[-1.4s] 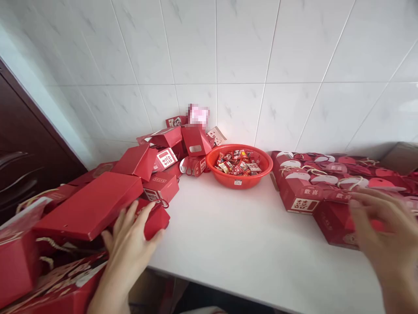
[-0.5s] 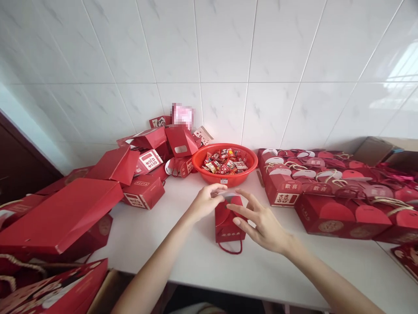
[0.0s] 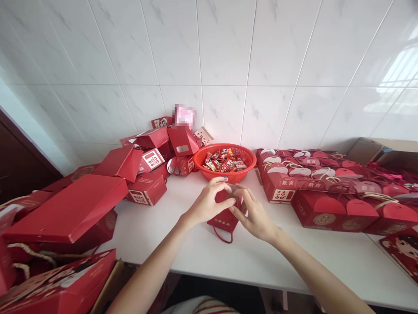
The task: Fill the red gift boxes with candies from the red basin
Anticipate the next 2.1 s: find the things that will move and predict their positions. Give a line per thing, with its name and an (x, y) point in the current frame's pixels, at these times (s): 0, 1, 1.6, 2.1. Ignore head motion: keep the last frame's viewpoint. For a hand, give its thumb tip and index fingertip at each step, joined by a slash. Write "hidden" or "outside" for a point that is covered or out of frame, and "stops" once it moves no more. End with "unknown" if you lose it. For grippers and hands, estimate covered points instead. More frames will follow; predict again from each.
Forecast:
small red gift box with cord handle: (225, 215) (225, 208) (225, 209) (220, 205)
left hand: (231, 198)/(232, 194) (213, 193)/(221, 184) (210, 193)/(219, 184) (204, 190)/(209, 182)
right hand: (232, 206)/(231, 200) (243, 203)/(230, 204) (227, 231)/(223, 207) (227, 219)/(224, 192)

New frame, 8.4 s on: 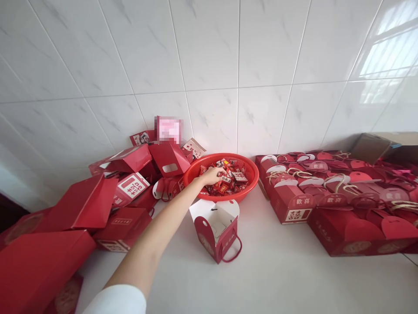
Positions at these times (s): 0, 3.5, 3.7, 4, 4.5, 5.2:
left hand: (220, 180)/(226, 176) (223, 182)/(220, 181) (224, 173)/(222, 173) (226, 163)/(228, 162) (219, 198)/(224, 192) (228, 165)/(228, 167)

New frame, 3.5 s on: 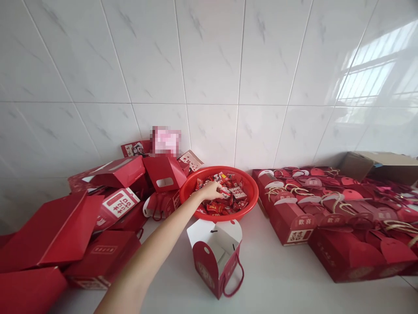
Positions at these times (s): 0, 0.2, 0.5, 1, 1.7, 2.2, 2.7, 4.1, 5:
handful of red wrapped candies: hidden hidden (229, 182) (236, 178) (237, 178) (243, 177) (243, 178) stops
left hand: (223, 198)/(219, 197) (224, 189)/(222, 188) (228, 179)/(228, 177) (219, 217)/(224, 210) (230, 181)/(228, 182) (230, 199)/(228, 198) (229, 180)/(229, 178) (226, 188)/(232, 183) (235, 179)/(231, 181)

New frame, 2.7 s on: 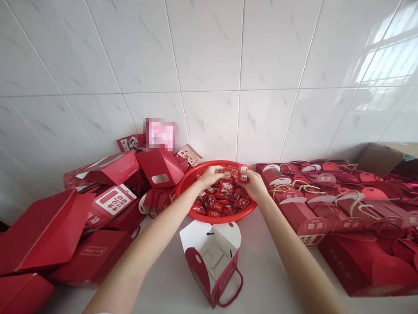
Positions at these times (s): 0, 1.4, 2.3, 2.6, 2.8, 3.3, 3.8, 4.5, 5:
handful of red wrapped candies: (244, 174) (246, 176) (246, 177) (237, 174) (235, 178) (245, 178) (250, 173) (264, 166) (269, 164)
left hand: (228, 176)/(228, 173) (224, 185)/(232, 179) (234, 175)/(230, 177) (231, 172)/(231, 169) (217, 177)/(220, 171) (197, 188)/(201, 186) (200, 190)/(204, 182) (207, 181)/(209, 178) (212, 186)/(207, 186)
right hand: (238, 170)/(240, 172) (243, 168)/(246, 168) (241, 169)/(243, 169) (231, 174)/(233, 171) (227, 182)/(226, 176) (238, 179)/(236, 175) (241, 174)/(239, 170) (256, 166)/(251, 162) (260, 163)/(256, 159)

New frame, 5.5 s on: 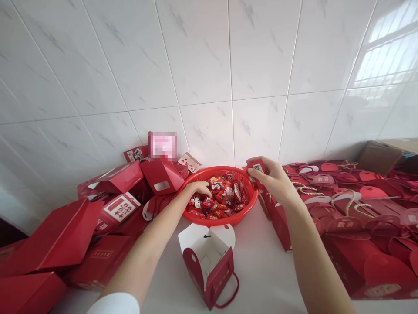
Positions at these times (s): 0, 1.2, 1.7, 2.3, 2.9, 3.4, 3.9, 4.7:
handful of red wrapped candies: (257, 167) (254, 169) (254, 169) (254, 169) (253, 170) (258, 169) (259, 168) (277, 164)
right hand: (247, 168)/(246, 165) (245, 170)/(243, 167) (246, 170)/(243, 166) (246, 170)/(243, 167) (245, 170)/(242, 167) (248, 170)/(246, 164) (248, 169)/(247, 165) (277, 152)/(273, 155)

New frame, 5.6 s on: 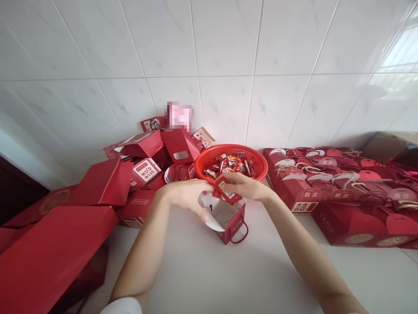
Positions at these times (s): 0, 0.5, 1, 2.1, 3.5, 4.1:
small red gift box with cord handle: (226, 217) (225, 219) (247, 233) stops
handful of red wrapped candies: (226, 191) (246, 236) stops
left hand: (209, 223)/(215, 198) (206, 228)/(222, 194) (225, 239)/(248, 208) (235, 182)/(239, 180) (227, 185)/(231, 183) (232, 187)/(232, 186)
right hand: (218, 189)/(215, 190) (230, 191)/(225, 190) (257, 190)/(253, 185) (249, 167)/(247, 167) (243, 161)/(240, 160) (243, 160)/(242, 160)

